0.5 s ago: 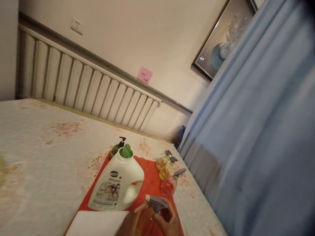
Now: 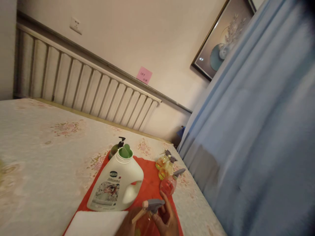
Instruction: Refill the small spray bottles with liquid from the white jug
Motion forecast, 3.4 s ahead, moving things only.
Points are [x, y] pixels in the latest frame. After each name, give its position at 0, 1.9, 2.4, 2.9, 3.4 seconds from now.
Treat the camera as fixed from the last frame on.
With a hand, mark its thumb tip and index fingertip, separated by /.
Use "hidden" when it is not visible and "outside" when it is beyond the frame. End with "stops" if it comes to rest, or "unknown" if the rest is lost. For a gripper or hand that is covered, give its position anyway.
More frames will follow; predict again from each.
grey trigger spray head with tube: [154, 205] [157, 210] stops
left hand: outside/[145, 208] [148, 233]/[150, 211] outside/[149, 211] [149, 233]/[149, 215] outside/[148, 212]
right hand: [155, 212]/[159, 191] [153, 211]/[158, 197] [155, 213]/[158, 197] [152, 211]/[158, 197] [151, 213]/[153, 212]

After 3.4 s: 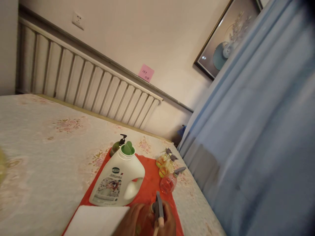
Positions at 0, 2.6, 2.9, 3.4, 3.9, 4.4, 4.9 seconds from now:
white detergent jug: [119, 180] [119, 180] [119, 180] [119, 180] [131, 171] [147, 160] [194, 201]
grey trigger spray head with tube: [158, 207] [154, 179] [149, 183] [147, 185] [142, 191] stops
left hand: [147, 233]/[149, 208] [136, 234]/[140, 200] outside/[140, 200] outside/[142, 203] outside/[143, 204] outside/[144, 203] outside/[144, 202]
right hand: [153, 209]/[154, 208] [157, 181]/[156, 183] [153, 187]/[152, 185] [134, 184]/[132, 174] unknown

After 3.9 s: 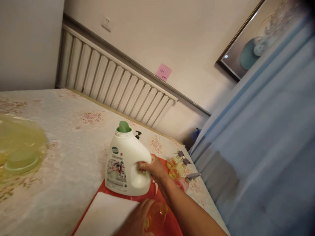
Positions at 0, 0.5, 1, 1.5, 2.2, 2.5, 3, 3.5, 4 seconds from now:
white detergent jug: [147, 167] [165, 159] [214, 212] outside outside outside outside outside outside

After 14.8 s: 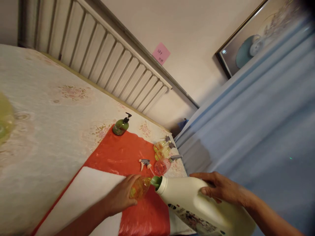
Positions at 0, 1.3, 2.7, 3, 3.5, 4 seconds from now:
white detergent jug: [203, 204] [203, 204] [203, 204] [203, 204] [198, 207] [192, 197]
right hand: [200, 191]/[188, 178] [199, 191]/[188, 178] [200, 191]/[188, 178] [200, 191]/[187, 178] [200, 198]/[187, 182] [202, 188]/[202, 188]

